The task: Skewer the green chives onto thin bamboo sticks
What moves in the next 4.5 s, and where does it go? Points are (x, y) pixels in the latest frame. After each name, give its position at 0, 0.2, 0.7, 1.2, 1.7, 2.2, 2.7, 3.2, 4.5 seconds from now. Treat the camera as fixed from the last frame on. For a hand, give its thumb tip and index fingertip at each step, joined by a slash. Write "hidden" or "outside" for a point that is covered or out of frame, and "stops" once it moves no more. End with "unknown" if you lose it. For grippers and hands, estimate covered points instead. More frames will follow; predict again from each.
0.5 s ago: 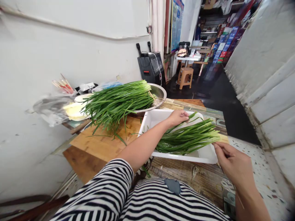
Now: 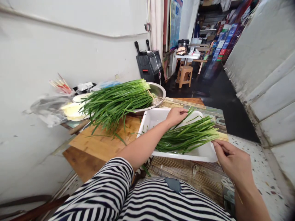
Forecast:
bamboo skewer with green chives: (189, 136) (189, 135) (191, 135) (190, 135) (191, 135) (179, 143) (182, 145) (188, 136) (189, 135)
green chive stalk: (184, 118) (185, 116) (193, 120) (194, 119) (195, 119) hidden hidden hidden hidden
green chive stalk: hidden hidden hidden hidden hidden (186, 129) (187, 129) (187, 112) (196, 117)
left hand: (186, 114)/(188, 113) (188, 115)/(189, 113) (197, 118)/(198, 116) (197, 118)/(200, 115) (200, 118)/(202, 115) (188, 121)/(190, 119) (188, 127)/(189, 125) (190, 112)/(193, 109) (197, 117)/(201, 115)
right hand: (215, 144)/(212, 142) (215, 144)/(213, 142) (215, 144)/(212, 142) (215, 145)/(213, 142) (214, 146)/(212, 143) (200, 162)/(197, 159) (200, 167)/(197, 161) (215, 149)/(211, 145) (215, 146)/(213, 143)

